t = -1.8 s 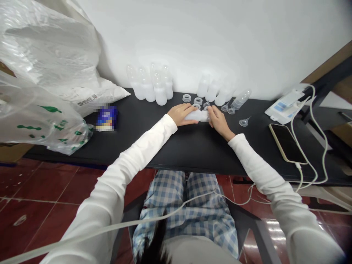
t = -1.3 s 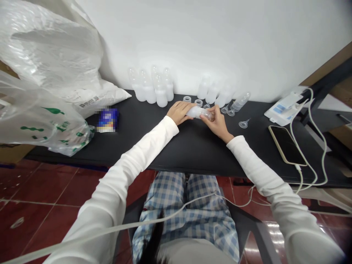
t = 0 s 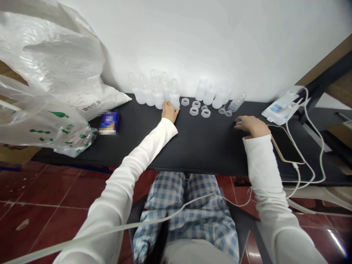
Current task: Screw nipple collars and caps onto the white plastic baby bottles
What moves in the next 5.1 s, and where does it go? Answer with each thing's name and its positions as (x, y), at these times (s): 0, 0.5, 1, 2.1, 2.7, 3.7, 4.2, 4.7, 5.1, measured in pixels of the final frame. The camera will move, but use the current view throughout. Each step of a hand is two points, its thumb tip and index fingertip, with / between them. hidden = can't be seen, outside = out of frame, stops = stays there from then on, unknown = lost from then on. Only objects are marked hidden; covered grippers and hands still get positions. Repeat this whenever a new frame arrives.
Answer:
translucent screw collar ring: (185, 101) (185, 101) (185, 101) (186, 101) (187, 106) (198, 113) (200, 113) (200, 114) (199, 111)
clear silicone nipple: (238, 123) (232, 114) (203, 115) (199, 117) (201, 116) (203, 113) (201, 114) stops
left hand: (178, 109)/(171, 105) (181, 103)/(173, 105) (177, 105)/(169, 105) (182, 109)/(186, 100) (188, 106)/(185, 107) (204, 116)/(200, 111) (203, 114)/(200, 111) (202, 115)/(199, 114) (200, 112)/(196, 110)
right hand: (236, 127)/(235, 122) (231, 122)/(231, 116) (203, 115)/(199, 111) (201, 116)/(197, 110) (201, 115)/(201, 114) (202, 113)/(207, 115) (202, 113)/(203, 113) (199, 114)/(203, 116) (200, 113)/(203, 112)

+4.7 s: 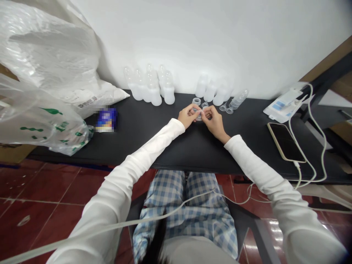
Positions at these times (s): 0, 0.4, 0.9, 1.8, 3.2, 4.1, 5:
white plastic baby bottle: (201, 86) (201, 86) (201, 86) (201, 86) (187, 109) (188, 112) (190, 112)
left hand: (202, 112)/(200, 111) (200, 110)/(196, 107) (197, 110)/(195, 107) (194, 110)/(195, 104) (187, 116)/(190, 104) stops
right hand: (199, 112)/(203, 113) (201, 110)/(203, 109) (199, 108)/(203, 109) (200, 106)/(200, 107) (203, 110)/(200, 110) (202, 111)/(200, 107) (197, 119)/(199, 105)

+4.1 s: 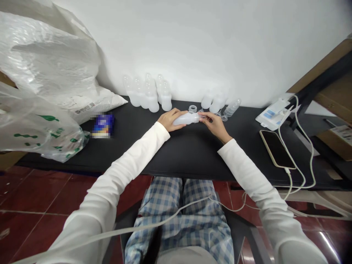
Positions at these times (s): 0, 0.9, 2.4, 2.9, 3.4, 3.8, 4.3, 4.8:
white plastic baby bottle: (185, 119) (187, 119) (191, 116) (187, 116) (187, 115) (185, 115) (184, 120) (180, 122)
clear dome bottle cap: (237, 103) (237, 103) (237, 103) (238, 103) (233, 104) (207, 114) (201, 119) (198, 121)
left hand: (185, 125)/(187, 113) (185, 124)/(188, 113) (184, 117)/(192, 111) (188, 121)/(186, 108) (186, 120)/(185, 108) (184, 121)/(185, 108) (185, 126)/(186, 114) (177, 110)/(181, 117)
right hand: (198, 118)/(196, 114) (194, 126)/(195, 113) (198, 115)/(196, 115) (230, 104)/(232, 100) (224, 104)/(235, 87) (203, 119)/(207, 110) (197, 124)/(198, 119) (193, 127)/(193, 118)

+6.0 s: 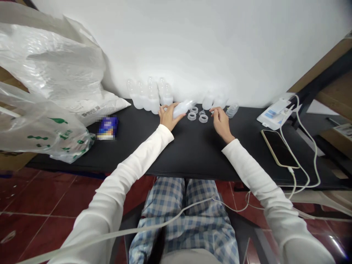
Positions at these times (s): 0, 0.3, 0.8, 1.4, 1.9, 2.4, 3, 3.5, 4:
white plastic baby bottle: (181, 109) (178, 108) (177, 104) (176, 97) stops
translucent screw collar ring: (187, 106) (178, 102) (177, 97) (175, 91) stops
clear silicone nipple: (190, 103) (178, 98) (177, 92) (175, 86) stops
clear silicone nipple: hidden hidden hidden (218, 116) (210, 114) (200, 120) (200, 118) (197, 121) (197, 122)
clear dome bottle cap: (191, 103) (178, 97) (177, 92) (175, 85) stops
left hand: (185, 114)/(178, 105) (184, 115)/(175, 105) (178, 113)/(171, 111) (178, 108)/(177, 109) (194, 118)/(190, 113) (195, 111)/(190, 115) (200, 118)/(194, 116) (198, 118)/(196, 117) (197, 120)/(195, 119)
right hand: (214, 108)/(208, 112) (216, 117)/(215, 114) (216, 119)/(216, 117) (217, 118)/(219, 114) (210, 113)/(207, 111) (198, 118)/(200, 118) (201, 116)/(203, 114) (198, 119)/(197, 120) (196, 120)/(197, 122)

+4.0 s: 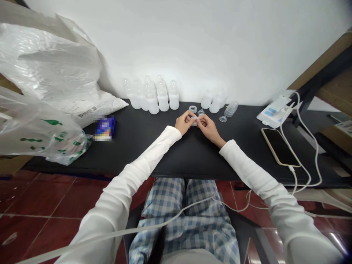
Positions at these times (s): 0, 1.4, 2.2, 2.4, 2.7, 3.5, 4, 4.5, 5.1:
right hand: (195, 119)/(196, 121) (194, 121)/(199, 118) (196, 120)/(202, 118) stops

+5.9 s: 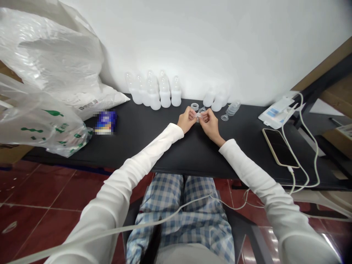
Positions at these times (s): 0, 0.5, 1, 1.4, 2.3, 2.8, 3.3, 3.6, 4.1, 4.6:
white plastic baby bottle: (209, 98) (209, 98) (209, 98) (209, 98) (207, 88) (188, 113) (187, 111) (186, 117) stops
translucent screw collar ring: (198, 114) (192, 112) (198, 113) (220, 112) (210, 110) (205, 108) (203, 112) (198, 115) stops
clear silicone nipple: (198, 116) (191, 115) (201, 113) hidden hidden (209, 111) (207, 112) (203, 115) stops
left hand: (197, 119)/(194, 115) (191, 112)/(189, 110) (194, 116)/(192, 110) (202, 103)/(201, 97) (209, 92)/(204, 86) (188, 119)/(187, 110) (185, 108)/(180, 107) (181, 105)/(181, 113) (177, 106)/(180, 113) (178, 108)/(180, 114)
right hand: (196, 115)/(202, 117) (197, 118)/(196, 111) (201, 112)/(201, 112) (228, 104)/(223, 112) unknown

